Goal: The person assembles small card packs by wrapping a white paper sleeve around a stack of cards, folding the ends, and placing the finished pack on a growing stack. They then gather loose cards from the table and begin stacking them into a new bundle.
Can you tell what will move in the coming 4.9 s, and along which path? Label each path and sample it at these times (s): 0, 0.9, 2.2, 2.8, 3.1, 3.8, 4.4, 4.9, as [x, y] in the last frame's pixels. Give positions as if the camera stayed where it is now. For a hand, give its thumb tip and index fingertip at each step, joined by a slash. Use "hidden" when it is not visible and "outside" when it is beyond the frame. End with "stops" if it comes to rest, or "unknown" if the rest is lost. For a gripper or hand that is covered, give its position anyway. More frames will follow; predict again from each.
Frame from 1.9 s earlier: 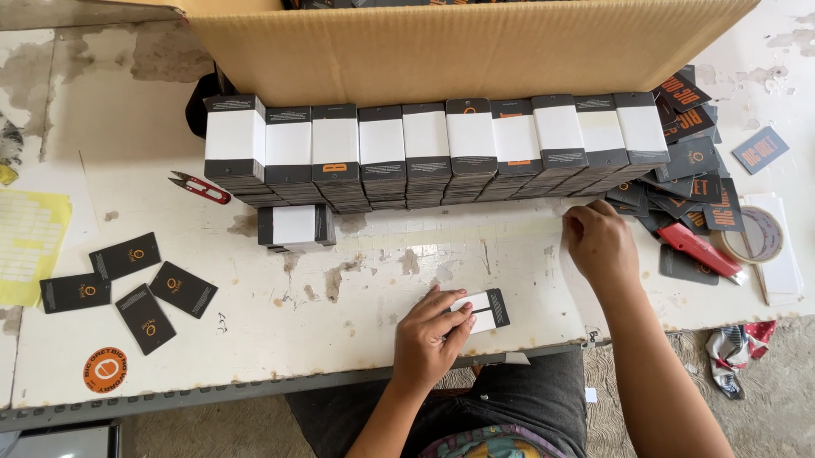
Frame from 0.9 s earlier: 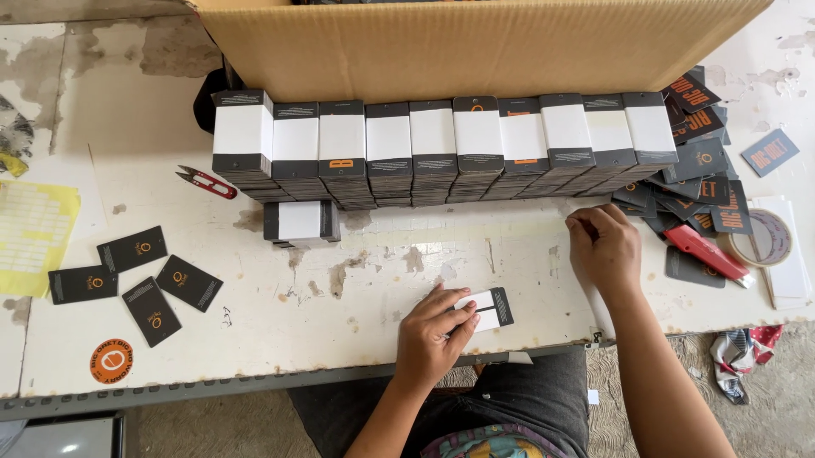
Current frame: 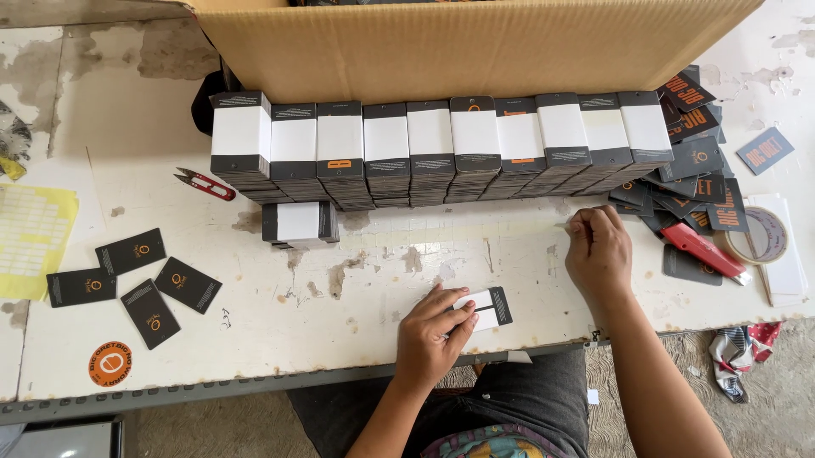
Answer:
small piece of clear tape: [562, 225] [472, 300] [467, 293] [474, 301] [474, 305] hidden hidden hidden
left hand: [475, 316]/[473, 304] [472, 314]/[473, 307] [478, 320]/[467, 311] [478, 322]/[469, 307] [466, 310]/[467, 311] [468, 311]/[464, 311] [468, 312]/[465, 315] [490, 352]/[460, 284]
right hand: [581, 224]/[574, 229] [497, 305]/[490, 314] [477, 307]/[471, 285] [471, 310]/[487, 293] [471, 293]/[488, 300] [474, 323]/[479, 294] [472, 317]/[478, 294] [514, 281]/[491, 281]

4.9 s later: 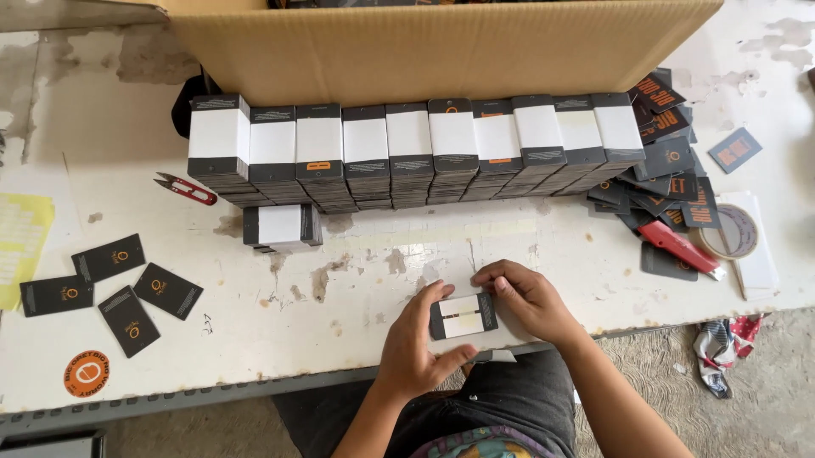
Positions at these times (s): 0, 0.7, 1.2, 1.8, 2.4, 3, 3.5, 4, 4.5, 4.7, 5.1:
card pack with white paper sleeve: [462, 316] [466, 319] [463, 320] [461, 329] [460, 332] [454, 338] [454, 341] [421, 325] [401, 331] [354, 315] [257, 219]
left hand: [473, 349]/[443, 283] [453, 335]/[453, 300] [445, 330]/[456, 318] [454, 359]/[437, 304] [441, 357]/[440, 313] [386, 347]/[402, 284] [441, 355]/[441, 290] [428, 345]/[397, 294] [393, 359]/[381, 298] [346, 351]/[329, 287] [231, 244]/[212, 220]
right hand: [496, 280]/[475, 280] [470, 336]/[470, 297] [487, 326]/[474, 316] [475, 356]/[470, 298] [476, 373]/[465, 302] [532, 313]/[468, 266] [503, 320]/[450, 285] [446, 357]/[443, 313] [417, 355]/[405, 316] [373, 345]/[368, 303] [294, 240]/[289, 225]

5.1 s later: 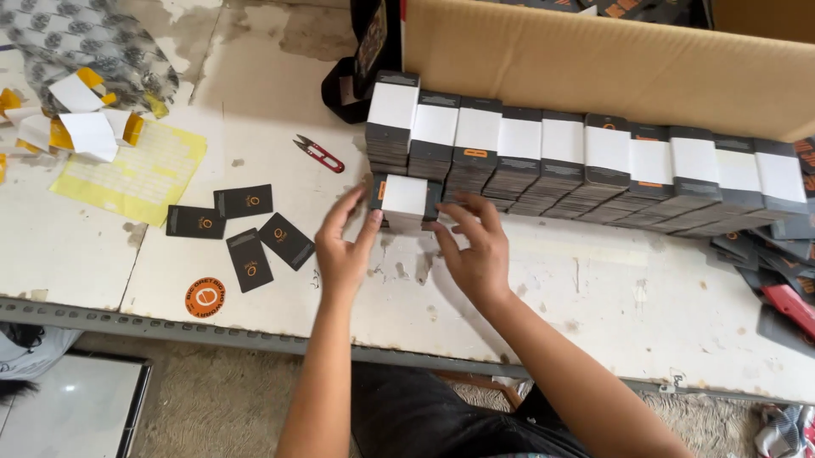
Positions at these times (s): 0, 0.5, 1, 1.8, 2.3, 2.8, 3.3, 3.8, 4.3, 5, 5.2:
left hand: [381, 211]/[366, 187] [377, 209]/[373, 187] [368, 211]/[370, 190] [373, 213]/[374, 188] [370, 213]/[375, 193] [375, 214]/[365, 184] [391, 211]/[369, 182] [383, 209]/[370, 182] [342, 226]/[358, 205] [372, 225]/[371, 194] [359, 237]/[358, 220]
right hand: [437, 221]/[440, 206] [435, 216]/[444, 203] [434, 217]/[443, 203] [413, 270]/[441, 204] [428, 263]/[469, 195] [419, 268]/[444, 207] [438, 224]/[447, 203] [431, 216]/[440, 200] [451, 208]/[438, 206] [509, 278]/[505, 263] [656, 329]/[661, 316]

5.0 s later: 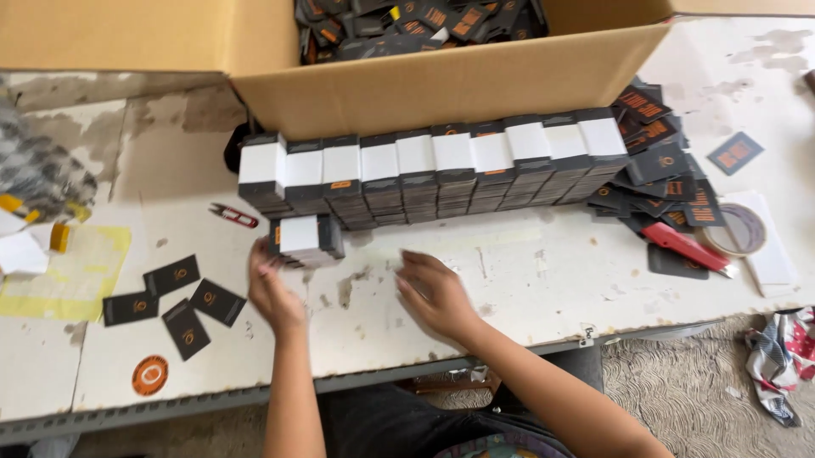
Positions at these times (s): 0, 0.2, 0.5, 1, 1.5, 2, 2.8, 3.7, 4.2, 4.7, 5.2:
handful of loose black cards: hidden hidden hidden hidden [668, 155] [663, 140] [767, 166] [524, 252] [512, 246] stops
thin stack of black cards: hidden hidden hidden hidden hidden hidden hidden hidden [508, 248] [428, 298] [430, 308]
black card with orange print: hidden hidden hidden hidden hidden hidden hidden [520, 290] [569, 261] [517, 286] [528, 298]
left hand: [258, 269]/[261, 241] [253, 282]/[253, 268] [354, 295]/[367, 293] [581, 265]/[563, 273] [567, 248]/[563, 266] [565, 241]/[562, 257] [557, 245]/[560, 250] [523, 237]/[524, 215] [504, 223]/[504, 203] [436, 295]/[432, 297] [427, 297]/[430, 275]
right hand: [396, 283]/[394, 271] [541, 293]/[541, 281] [717, 273]/[720, 265] [679, 252]/[673, 255] [643, 162]/[699, 146] [639, 138]/[661, 141] [778, 163]/[787, 170] [543, 287]/[554, 261] [588, 271]/[584, 260] [533, 294]/[538, 285] [547, 293]/[543, 279]

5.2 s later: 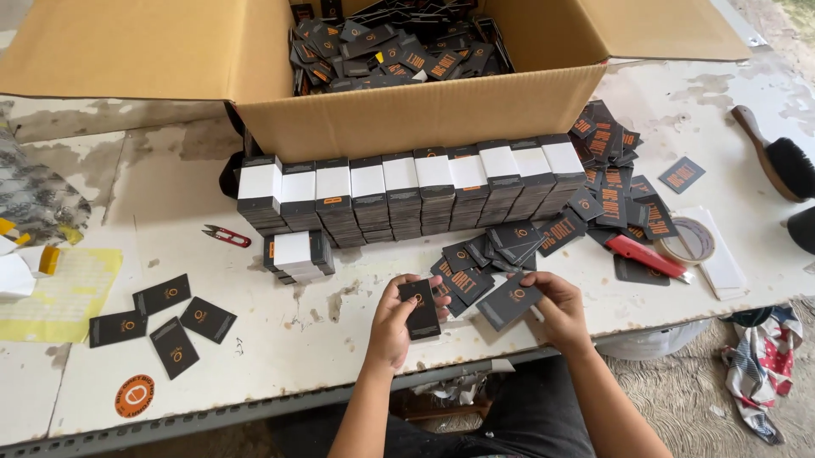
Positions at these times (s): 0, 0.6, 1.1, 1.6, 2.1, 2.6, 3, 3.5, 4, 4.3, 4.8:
thin stack of black cards: [419, 309] [429, 319] [425, 325] [436, 325] [424, 305] [421, 303] [427, 305] [423, 300] [437, 320] [436, 318] [422, 302]
black card with orange print: hidden hidden hidden hidden hidden [469, 271] [456, 299] hidden hidden hidden hidden
left hand: [416, 299]/[419, 279] [413, 298]/[435, 276] [430, 313]/[417, 267] [442, 339]/[454, 308] [436, 315]/[431, 281] [436, 312]/[428, 279] [442, 317]/[435, 282] [434, 314]/[432, 281] [445, 332]/[449, 296] [450, 327]/[449, 298] [434, 309]/[422, 277]
right hand: [527, 296]/[522, 282] [440, 293]/[432, 281] [424, 366]/[424, 287] [435, 366]/[426, 286] [455, 289]/[454, 247] [465, 286]/[460, 280] [476, 272]/[477, 276] [432, 340]/[427, 299] [435, 342]/[451, 325] [430, 352]/[451, 322] [450, 306]/[454, 291]

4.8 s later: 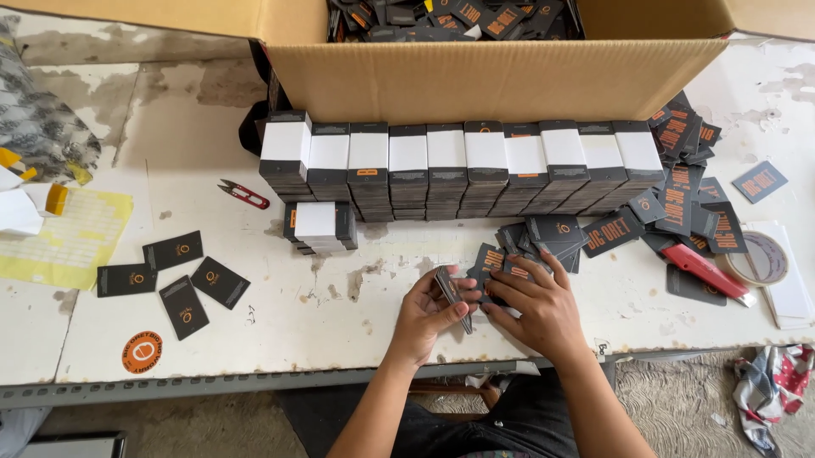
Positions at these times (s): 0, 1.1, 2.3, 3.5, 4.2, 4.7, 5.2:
thin stack of black cards: [452, 298] [463, 305] [460, 305] [466, 317] [450, 301] [453, 302] [465, 316]
black card with orange print: hidden hidden hidden [528, 277] [513, 296] [522, 289] [480, 320]
left hand: [467, 308]/[454, 268] [476, 317]/[469, 261] [475, 323]/[470, 287] [478, 337]/[480, 294] [467, 309]/[459, 281] [467, 311]/[463, 283] [476, 328]/[476, 298]
right hand: [482, 305]/[489, 288] [469, 321]/[472, 304] [514, 295]/[516, 274] [466, 375]/[479, 327] [489, 322]/[496, 281] [556, 286]/[554, 277] [472, 281]/[469, 280]

